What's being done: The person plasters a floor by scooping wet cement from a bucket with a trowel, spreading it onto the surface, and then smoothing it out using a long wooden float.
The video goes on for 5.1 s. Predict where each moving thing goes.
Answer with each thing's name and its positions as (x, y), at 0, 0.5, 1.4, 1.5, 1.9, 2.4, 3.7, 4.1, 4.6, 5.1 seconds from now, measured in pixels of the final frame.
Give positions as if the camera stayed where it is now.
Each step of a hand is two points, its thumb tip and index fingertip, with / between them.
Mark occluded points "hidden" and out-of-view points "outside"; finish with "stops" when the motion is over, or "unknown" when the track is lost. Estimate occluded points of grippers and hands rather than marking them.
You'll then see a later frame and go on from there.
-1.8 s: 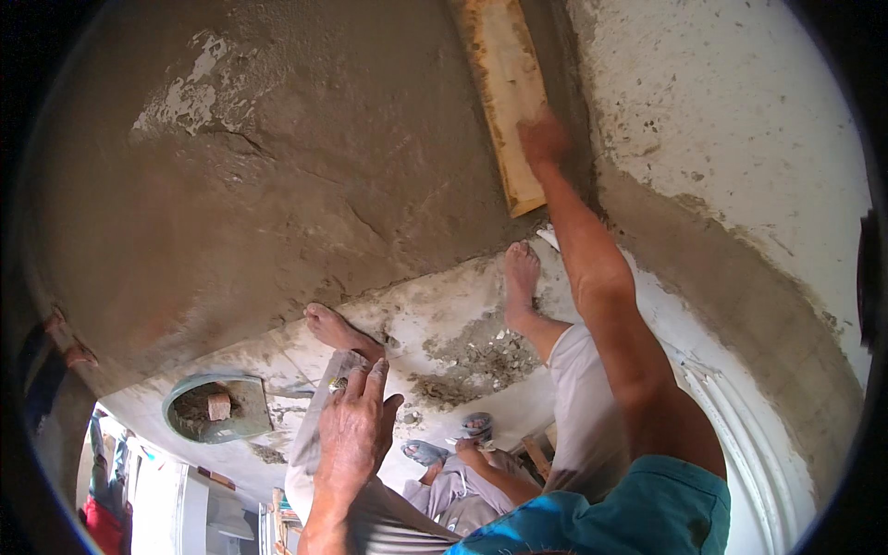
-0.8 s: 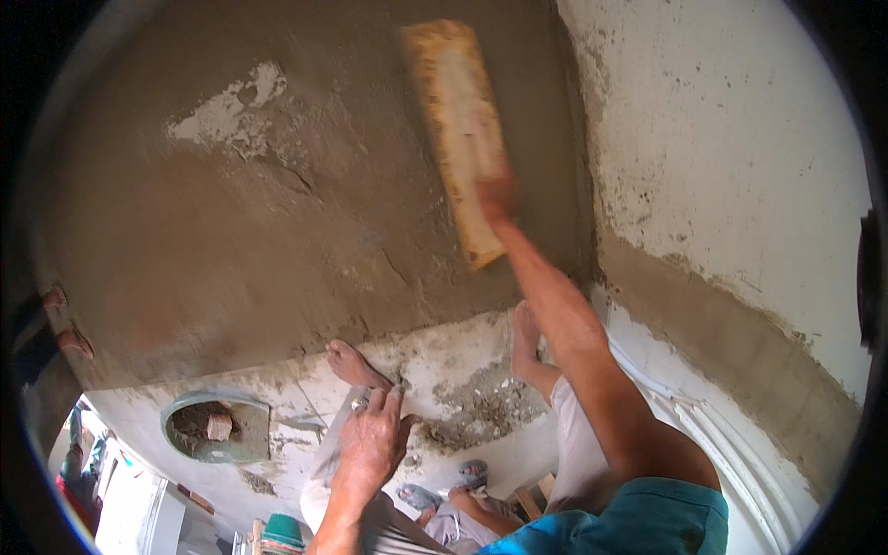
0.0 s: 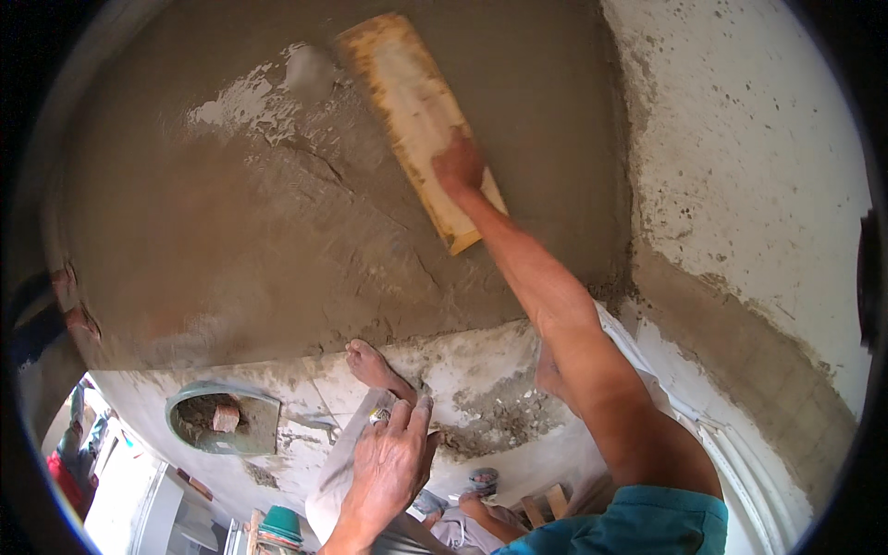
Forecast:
long wooden float: (420, 122) (379, 80) (517, 36) (509, 34) (449, 39) (341, 104) (442, 60) (337, 114) (361, 108) (358, 107)
left hand: (434, 439)/(424, 408) (435, 423)/(419, 402) (437, 452)/(430, 408) (436, 460)/(430, 410) (430, 465)/(419, 416) (419, 453)/(412, 406) (419, 441)/(407, 399) (419, 441)/(407, 405) (425, 435)/(415, 404) (424, 441)/(417, 411)
right hand: (438, 157)/(452, 136) (432, 140)/(441, 129) (526, 61)/(542, 52) (515, 55)/(532, 47) (463, 58)/(473, 38) (385, 120)/(375, 92) (462, 98)/(474, 72) (364, 152)/(369, 117) (403, 155)/(410, 122) (385, 144)/(389, 115)

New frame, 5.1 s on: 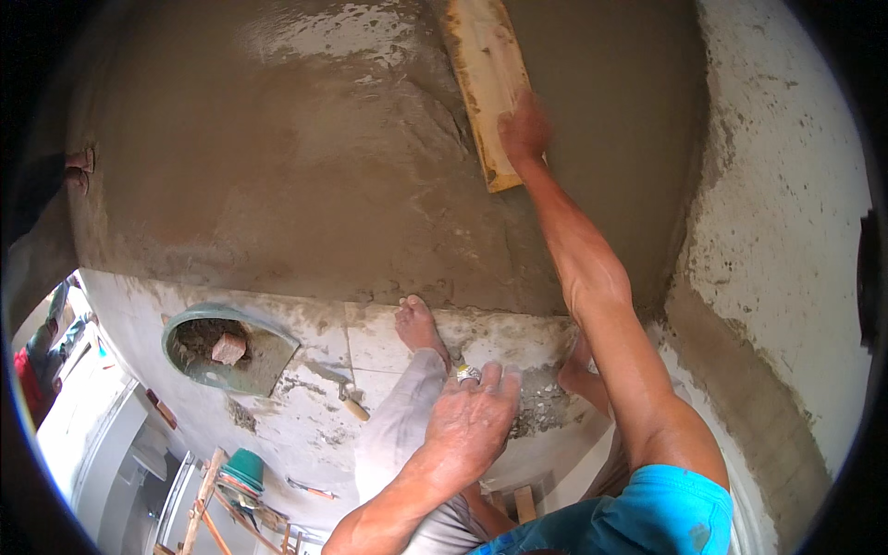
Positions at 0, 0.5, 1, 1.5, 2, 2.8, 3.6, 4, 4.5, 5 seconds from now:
long wooden float: (493, 72) (395, 133) (480, 69) (441, 71) (399, 159) (651, 245) (622, 257) (600, 273) (635, 320) (507, 326)
left hand: (508, 406)/(509, 376) (512, 401)/(509, 378) (502, 402)/(507, 376) (503, 406)/(509, 375) (508, 394)/(504, 372) (328, 435)/(325, 419) (319, 506)/(320, 494) (344, 538)/(345, 530) (225, 473)/(226, 458) (271, 510)/(273, 499)
right hand: (506, 115)/(520, 91) (455, 147)/(449, 126) (513, 114)/(523, 85) (471, 98)/(474, 68) (479, 183)/(469, 158) (669, 294)/(669, 260) (638, 346)/(641, 308) (632, 361)/(634, 332) (630, 421)/(627, 410) (532, 392)/(531, 379)

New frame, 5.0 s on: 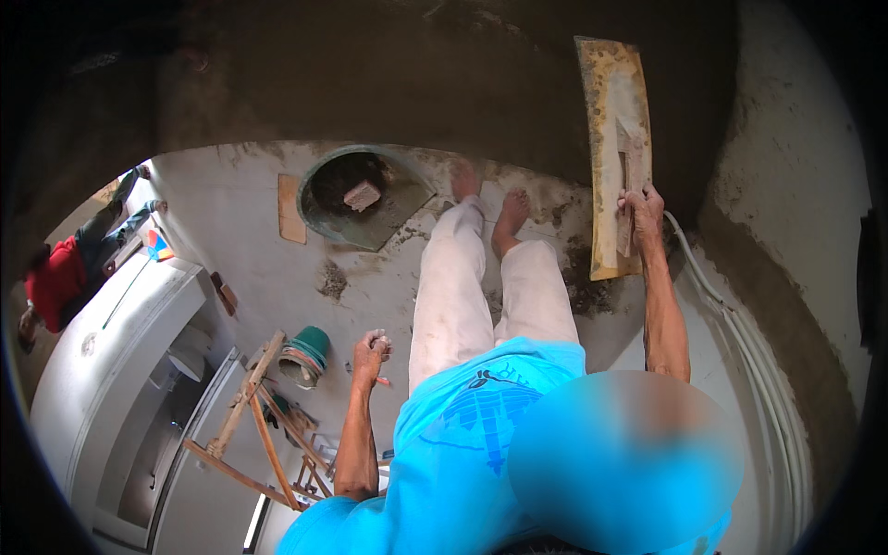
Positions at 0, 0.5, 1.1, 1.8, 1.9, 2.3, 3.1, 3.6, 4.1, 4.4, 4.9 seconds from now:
long wooden float: (620, 155) (622, 197) (512, 98) (520, 97) (499, 82) (432, 62) (489, 89) (509, 117) (525, 137) (525, 140) (539, 154)
left hand: (384, 338)/(384, 332) (397, 317)/(396, 310) (439, 195)/(439, 183) (470, 241)/(464, 238) (469, 245)/(463, 241) (464, 220)/(466, 220) (447, 159)/(442, 147) (394, 132)/(385, 107) outside (368, 78)/(365, 60) (344, 181)/(345, 169)
right hand: (632, 192)/(629, 190) (635, 210)/(633, 215) (504, 119)/(517, 116) (500, 111)/(507, 107) (477, 97)/(483, 92) (417, 79)/(422, 76) (490, 124)/(496, 108) (504, 146)/(513, 130) (525, 175)/(534, 163) (519, 180)/(528, 166) (537, 179)/(544, 166)

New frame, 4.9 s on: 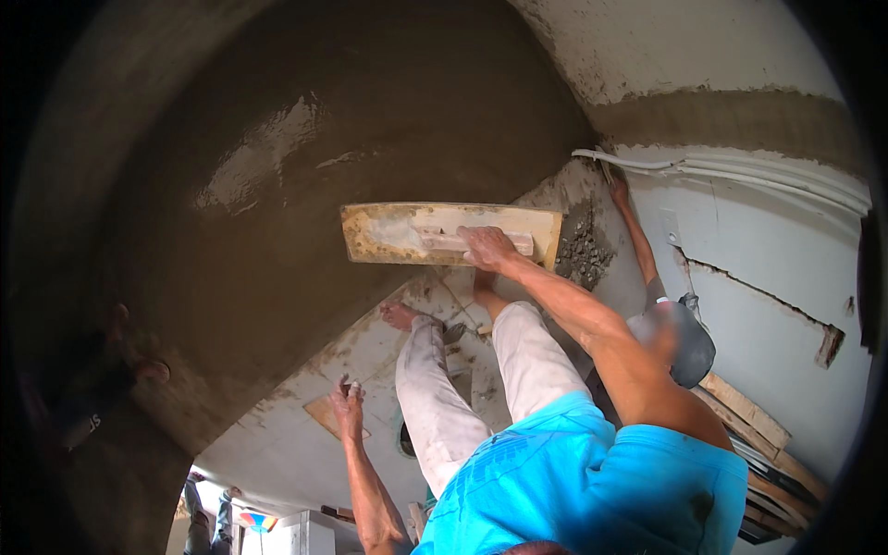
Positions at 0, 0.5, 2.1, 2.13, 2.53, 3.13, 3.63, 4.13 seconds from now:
long wooden float: (451, 234) (476, 223) (452, 236) (446, 239) (430, 228) (487, 196) (331, 232) (271, 233)
left hand: (353, 385)/(344, 375) (351, 383)/(345, 372) (371, 408)/(363, 398) (372, 412)/(365, 403) (390, 436)/(375, 424) (405, 353)/(397, 342) (399, 351)/(389, 342) (386, 342)/(374, 337)
right hand: (467, 252)/(463, 238) (489, 237)/(490, 222) (453, 226)/(453, 226) (448, 228)/(449, 227) (437, 228)/(439, 227) (490, 182)/(495, 182) (346, 241)/(329, 220) (271, 243)/(261, 231)

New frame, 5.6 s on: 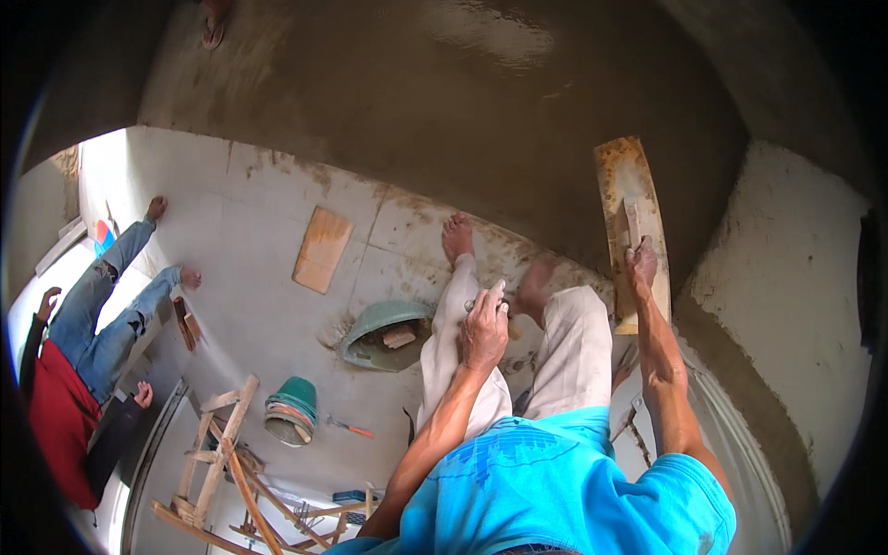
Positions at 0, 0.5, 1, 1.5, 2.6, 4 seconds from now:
long wooden float: (634, 233) (595, 228) (585, 224) (586, 233) (537, 193) (538, 131)
left hand: (502, 306)/(503, 284) (495, 314)/(496, 292) (514, 304)/(520, 280) (479, 273)/(491, 253) (474, 278)/(475, 252) (307, 136)/(280, 145)
right hand: (630, 249)/(640, 243) (595, 251)/(606, 242) (586, 252)/(593, 241) (580, 258)/(588, 252) (532, 223)/(542, 214) (547, 155)/(557, 141)

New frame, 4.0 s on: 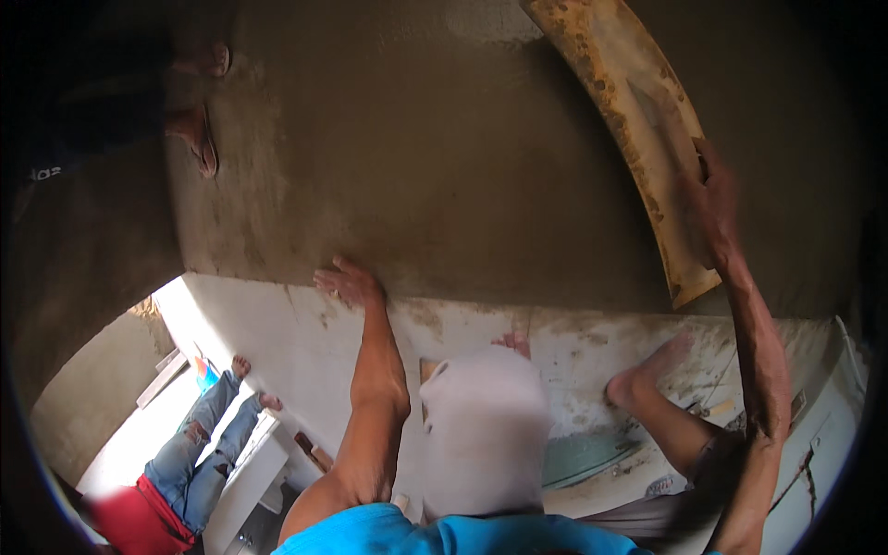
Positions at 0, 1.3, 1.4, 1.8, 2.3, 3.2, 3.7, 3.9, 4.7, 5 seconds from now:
long wooden float: (652, 132) (454, 63) (459, 60) (486, 60) (524, 123) (530, 116) (532, 113) (531, 117) (538, 105) (565, 102)
left hand: (336, 257)/(315, 274) (341, 254)/(318, 270) (340, 255)/(317, 271) (337, 248)/(314, 265) (342, 264)/(324, 283) (339, 262)/(313, 279) (371, 286)/(339, 300) (371, 294)/(340, 307) (345, 299)/(321, 311) (335, 294)/(314, 305)
right hand: (685, 175)/(689, 139) (462, 81)/(435, 38) (466, 80)/(440, 37) (491, 76)/(475, 35) (536, 170)/(502, 109) (565, 182)/(523, 105) (547, 171)/(516, 93) (546, 163)/(513, 90) (552, 130)/(536, 72) (574, 121)/(569, 67)

